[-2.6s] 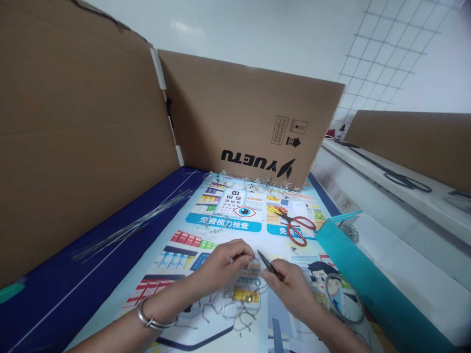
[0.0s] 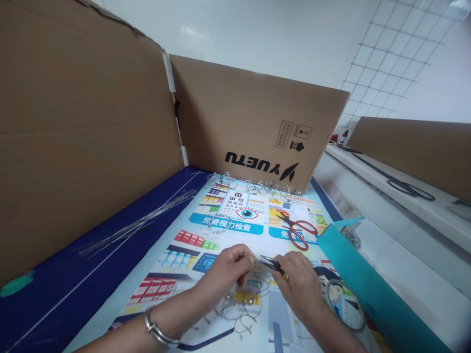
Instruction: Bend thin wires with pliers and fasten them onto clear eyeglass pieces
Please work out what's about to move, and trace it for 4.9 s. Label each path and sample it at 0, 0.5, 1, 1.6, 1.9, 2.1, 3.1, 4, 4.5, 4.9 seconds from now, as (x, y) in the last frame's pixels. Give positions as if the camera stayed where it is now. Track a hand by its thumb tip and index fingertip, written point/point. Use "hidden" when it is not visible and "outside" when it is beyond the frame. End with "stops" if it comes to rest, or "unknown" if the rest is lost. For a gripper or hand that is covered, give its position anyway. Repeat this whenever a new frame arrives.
needle-nose pliers: (274, 265) (270, 266) (271, 265) (270, 266) (270, 267) (271, 268) (270, 271) (266, 273) (265, 275) (254, 299)
left hand: (256, 258)/(252, 267) (254, 257)/(250, 265) (254, 255)/(251, 268) (256, 257)/(251, 270) (256, 256)/(254, 267) (257, 258)/(253, 270) (250, 250)/(251, 261) (251, 256)/(251, 267) stops
right hand: (274, 269)/(276, 261) (273, 269)/(275, 257) (274, 268)/(277, 257) (280, 266)/(282, 268) (274, 267)/(280, 271) (276, 267)/(281, 273) (270, 274)/(275, 266) (269, 276)/(272, 271) (270, 277)/(274, 277) (266, 290)/(269, 294)

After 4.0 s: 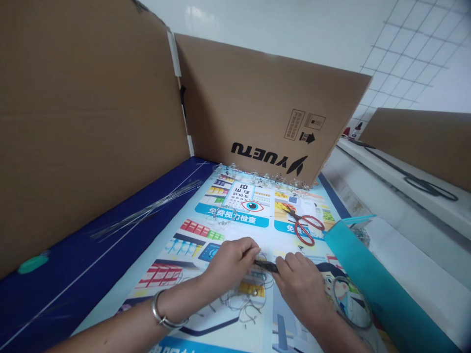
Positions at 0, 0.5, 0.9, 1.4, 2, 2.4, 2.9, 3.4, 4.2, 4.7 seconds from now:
needle-nose pliers: (272, 267) (271, 268) (259, 292) (274, 265) (274, 265) (272, 266) (273, 264) (274, 264) stops
left hand: (257, 250)/(258, 261) (258, 250)/(258, 261) (257, 250)/(258, 259) (257, 243)/(259, 254) (258, 244)/(258, 255) (257, 245)/(259, 253) (257, 244)/(257, 252) (257, 245)/(259, 253) (255, 249)/(259, 255) (262, 248)/(263, 253)
right hand: (275, 271)/(278, 266) (275, 271)/(280, 272) (272, 283)/(275, 288) (279, 268)/(283, 269) (278, 268)/(283, 268) (276, 270)/(281, 272) (277, 267)/(282, 269) (278, 268)/(282, 270) (271, 276)/(280, 285) (271, 269)/(280, 278)

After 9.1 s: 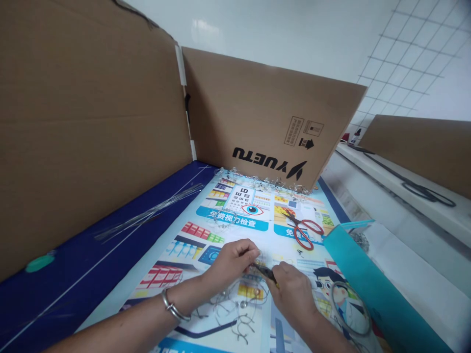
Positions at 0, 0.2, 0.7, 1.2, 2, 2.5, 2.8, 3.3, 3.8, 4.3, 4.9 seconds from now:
needle-nose pliers: (269, 274) (269, 272) (268, 272) (271, 271) (272, 273) (272, 268) (275, 268) (272, 270) (272, 269) (272, 273) (276, 268)

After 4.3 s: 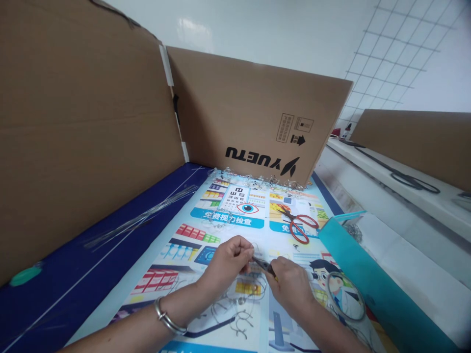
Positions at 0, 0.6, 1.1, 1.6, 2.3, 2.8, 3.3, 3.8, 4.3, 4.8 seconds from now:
needle-nose pliers: (269, 268) (273, 262) (269, 265) (272, 263) (270, 263) (274, 261) (273, 254) (268, 252) (275, 247) (275, 248)
left hand: (255, 249)/(252, 253) (248, 248)/(253, 249) (249, 253)/(255, 255) (250, 253)/(255, 257) (252, 252)/(254, 259) (251, 247)/(254, 251) (254, 257)/(258, 257) (226, 248)/(229, 255) (228, 251)/(227, 258) (240, 248)/(243, 253)
right hand: (268, 271)/(274, 274) (268, 265)/(278, 275) (266, 269)/(277, 278) (268, 266)/(280, 277) (268, 267)/(279, 279) (268, 264)/(280, 277) (265, 260)/(266, 266) (258, 256)/(261, 262) (266, 253)/(268, 256) (266, 253)/(267, 259)

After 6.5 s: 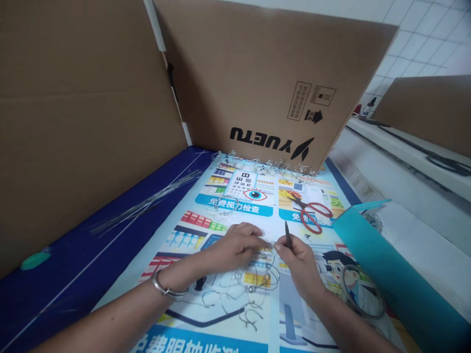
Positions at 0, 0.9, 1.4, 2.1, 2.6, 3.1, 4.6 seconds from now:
needle-nose pliers: (288, 238) (279, 249) (277, 254) (271, 250) (271, 251) (278, 250) (277, 255)
left hand: (252, 250)/(270, 249) (250, 250)/(260, 249) (253, 254)/(260, 255) (253, 250)/(255, 255) (249, 253)/(254, 255) (248, 246)/(257, 243) (249, 251)/(257, 252)
right hand: (277, 245)/(279, 248) (273, 251)/(278, 261) (270, 254)/(281, 265) (270, 254)/(270, 258) (272, 254)/(271, 258) (275, 252)/(273, 255) (273, 256)/(269, 256)

